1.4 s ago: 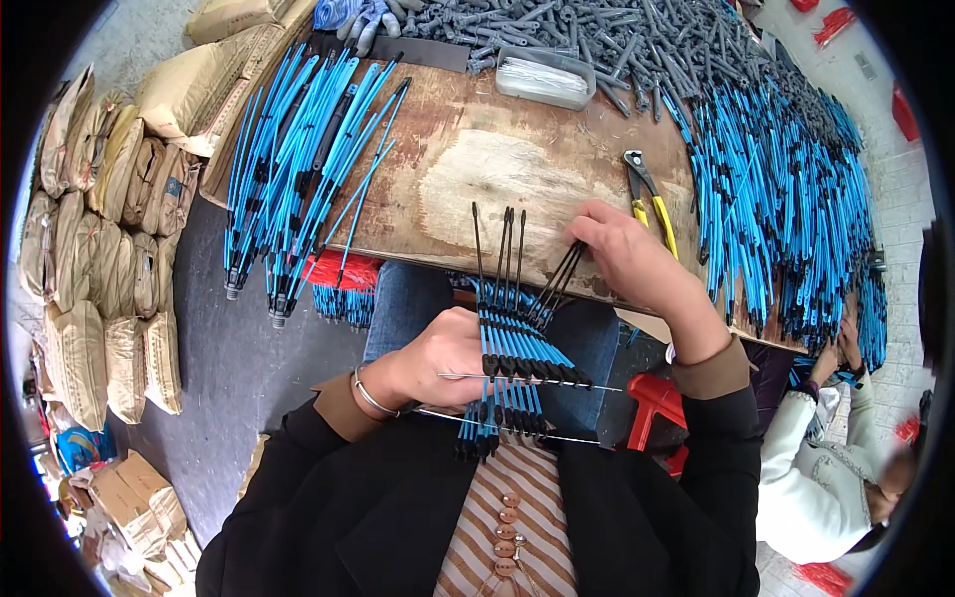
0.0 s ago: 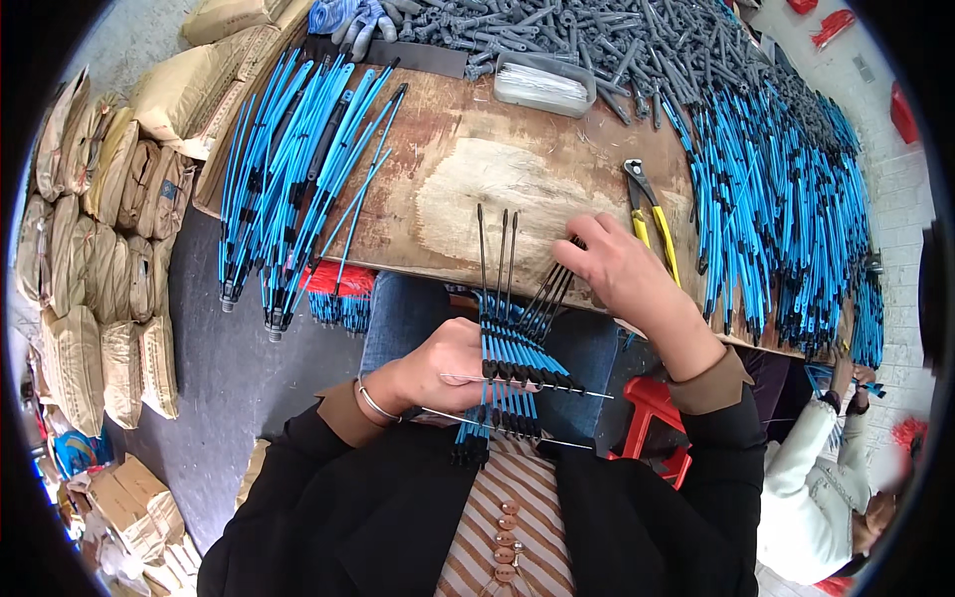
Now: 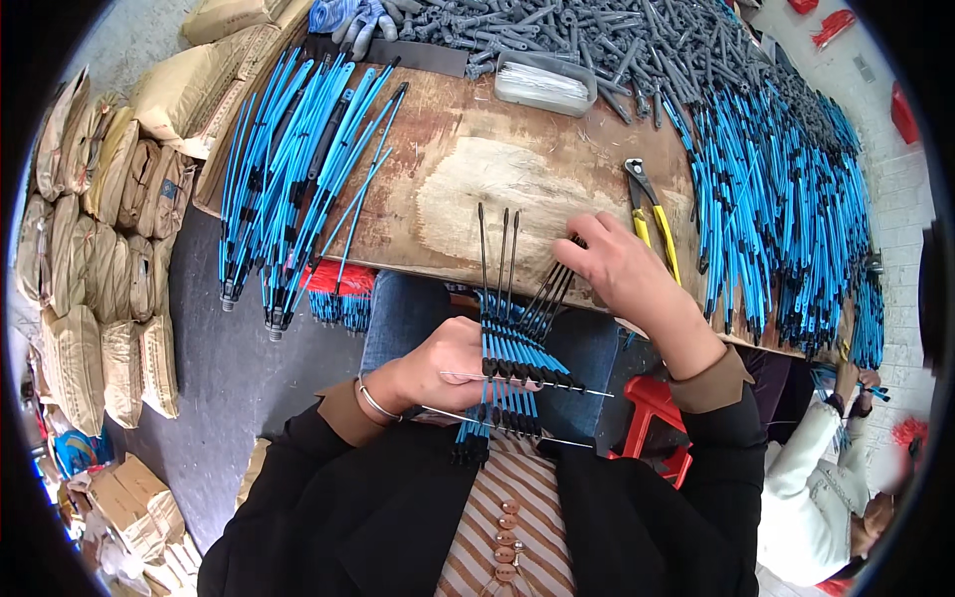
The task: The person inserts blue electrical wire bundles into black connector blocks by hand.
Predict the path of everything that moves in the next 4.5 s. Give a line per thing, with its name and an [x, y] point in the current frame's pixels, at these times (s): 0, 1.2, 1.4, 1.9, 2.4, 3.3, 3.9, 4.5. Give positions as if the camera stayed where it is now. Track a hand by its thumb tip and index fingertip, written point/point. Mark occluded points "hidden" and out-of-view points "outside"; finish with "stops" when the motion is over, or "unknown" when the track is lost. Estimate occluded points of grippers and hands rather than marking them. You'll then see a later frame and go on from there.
bundle of blue and black ribs threaded on wires: [512, 348] [504, 333] stops
left hand: [520, 389]/[532, 383] [516, 380]/[534, 370] stops
right hand: [590, 263]/[571, 253] [577, 245]/[559, 238] [581, 246]/[565, 237] [582, 246]/[565, 237] [576, 242]/[559, 233] [580, 237]/[557, 227] [580, 237]/[559, 229] [563, 243]/[537, 225]

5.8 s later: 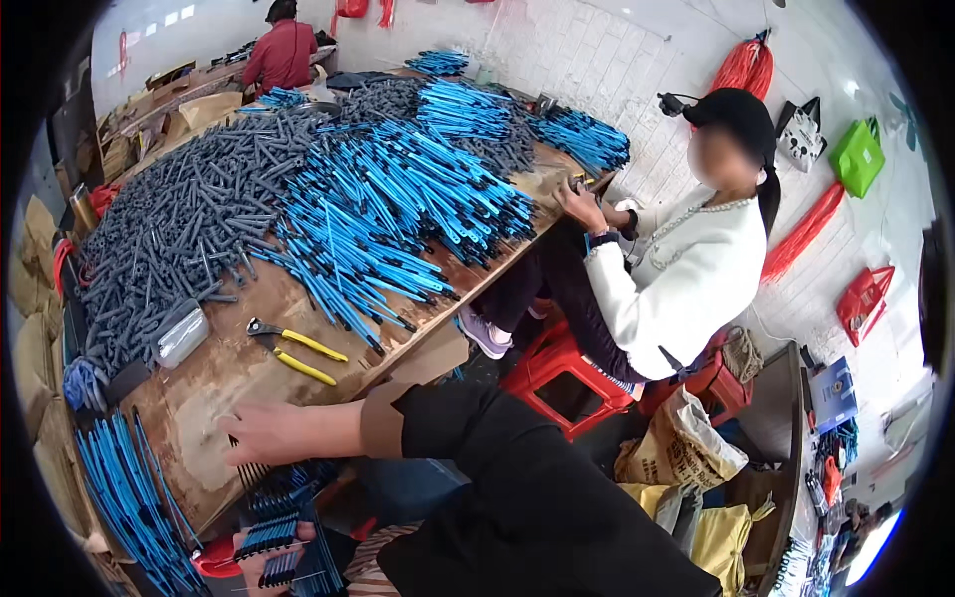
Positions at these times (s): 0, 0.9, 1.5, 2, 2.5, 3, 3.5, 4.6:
bundle of blue and black ribs threaded on wires: [276, 525] [382, 561] [336, 527] [331, 524] [330, 531] [327, 519] [320, 504] [319, 492]
left hand: [299, 550]/[292, 546] [398, 578]/[394, 565] [342, 530]/[338, 518] [339, 525]/[330, 503] [308, 533]/[286, 517] [307, 555]/[268, 517] [113, 344]/[102, 330] [115, 284]/[114, 263]
right hand: [254, 456]/[242, 457] [361, 528]/[348, 542] [359, 519]/[334, 522] [328, 533]/[308, 494] [319, 539]/[305, 501] [314, 527]/[311, 500] [309, 517]/[309, 494] [309, 506]/[305, 486]

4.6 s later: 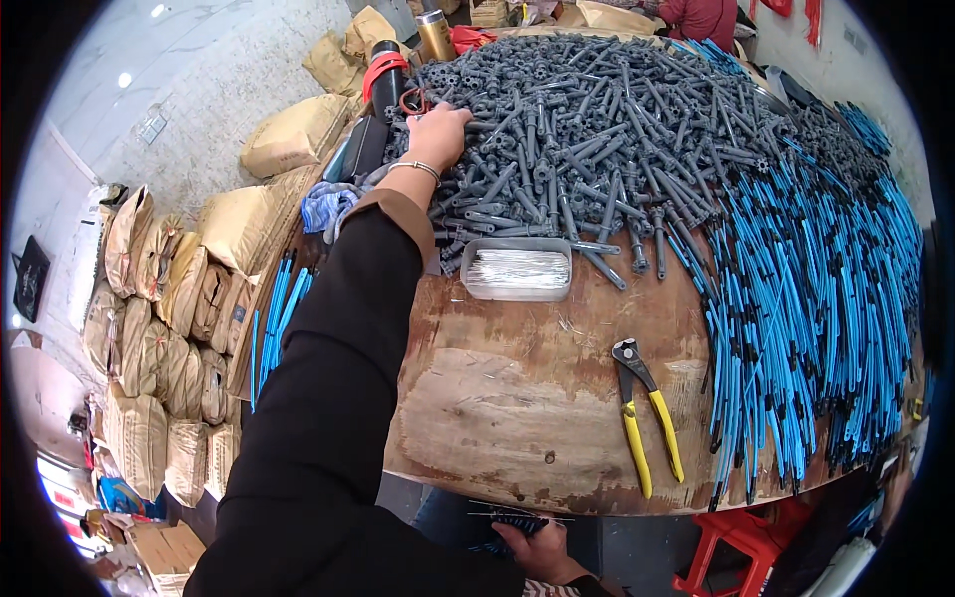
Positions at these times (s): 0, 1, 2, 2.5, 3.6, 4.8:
bundle of blue and black ribs threaded on wires: [516, 528] [486, 546] [493, 531] [491, 529] [481, 533] [466, 547]
grey plastic notched hub: hidden [434, 502] [461, 500] [454, 503] [441, 513] [428, 512]
left hand: [455, 131]/[464, 108] [420, 505]/[432, 478] [439, 504]/[457, 475] [463, 525]/[453, 487] [445, 533]/[440, 503] [431, 530]/[429, 495]
right hand: [493, 527]/[511, 512] [471, 544]/[487, 532] [487, 526]/[495, 513] [476, 527]/[498, 510] [468, 527]/[491, 503] [461, 529]/[477, 510]

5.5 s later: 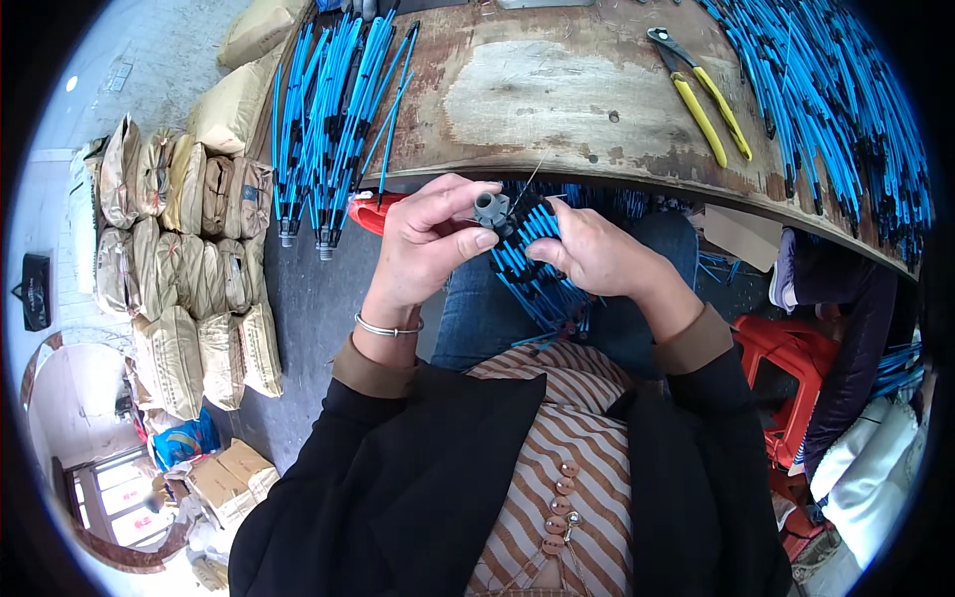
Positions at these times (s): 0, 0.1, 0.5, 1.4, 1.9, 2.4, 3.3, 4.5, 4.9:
bundle of blue and black ribs threaded on wires: [537, 266] [534, 267] [532, 266] [546, 269] [565, 259] [554, 249] [553, 256] [550, 274] [551, 269]
grey plastic notched hub: [491, 209] [484, 216] [486, 209] [508, 207] [547, 180] [531, 168] [523, 182] [513, 216] [519, 211]
left hand: [499, 240]/[499, 187] [489, 248]/[491, 192] [491, 245]/[492, 190] [501, 236]/[508, 191] [538, 201]/[541, 161] [527, 192]/[525, 150] [531, 215]/[521, 170] [520, 250]/[514, 197] [523, 245]/[522, 196]
right hand: [526, 245]/[537, 218] [523, 252]/[532, 229] [520, 250]/[535, 236] [537, 255]/[538, 238] [549, 249]/[554, 213] [542, 234]/[556, 204] [530, 247]/[555, 214] [543, 244]/[544, 238] [544, 243]/[526, 234]

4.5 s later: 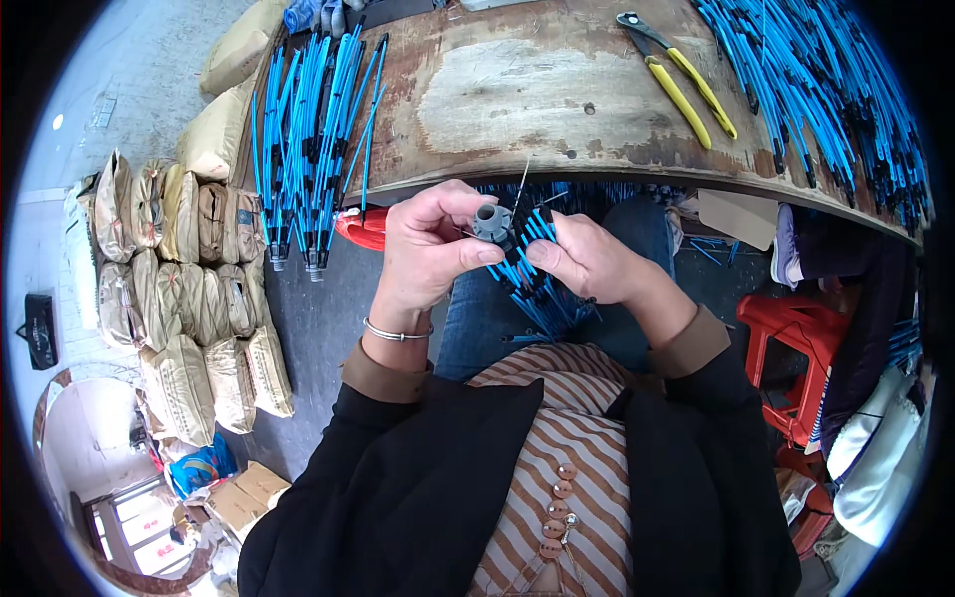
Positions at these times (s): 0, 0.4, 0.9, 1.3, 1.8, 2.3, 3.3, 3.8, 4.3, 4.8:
bundle of blue and black ribs threaded on wires: [537, 276] [538, 272] [564, 259] [574, 251] [575, 240] [580, 243] [574, 257] [565, 260] [578, 262] [570, 260]
grey plastic notched hub: [492, 222] [497, 216] [547, 181] [577, 156] [574, 145] [570, 139] [571, 144] [562, 157] [586, 162] [581, 165]
left hand: [502, 256]/[492, 203] [505, 251]/[499, 200] [548, 213]/[544, 165] [573, 178]/[574, 142] [524, 211]/[516, 168] [563, 244]/[544, 222] [490, 328]/[521, 282] [527, 214]/[531, 191] [552, 204]/[543, 174] [550, 194]/[542, 156]
right hand: [526, 247]/[529, 240] [528, 246]/[511, 238] [561, 229]/[533, 215] [570, 220]/[557, 198] [565, 206]/[564, 192] [561, 204]/[570, 197] [561, 204]/[561, 195] [555, 227]/[560, 203] [564, 229]/[574, 192] [557, 233]/[564, 197]

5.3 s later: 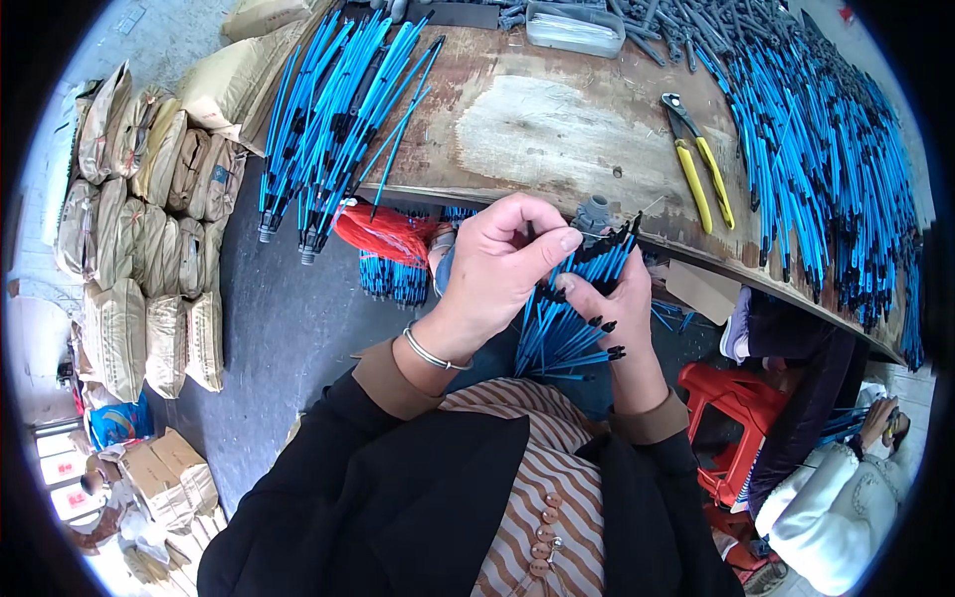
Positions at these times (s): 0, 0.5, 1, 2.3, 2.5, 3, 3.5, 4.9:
bundle of blue and black ribs threaded on wires: [570, 298] [571, 301] [570, 302] [577, 313] stops
left hand: [574, 241]/[565, 229] [557, 241]/[549, 223] [557, 242]/[559, 204] [563, 259]/[578, 231] [564, 265]/[582, 237] [566, 270]/[583, 241] [560, 273]/[565, 236] [559, 266]/[549, 263]
right hand: [560, 277]/[586, 232] [563, 269]/[597, 227] [561, 276]/[592, 226] [592, 247]/[603, 231] [601, 239]/[614, 235] [597, 244]/[606, 232] [594, 249]/[606, 235] [580, 252]/[595, 241]

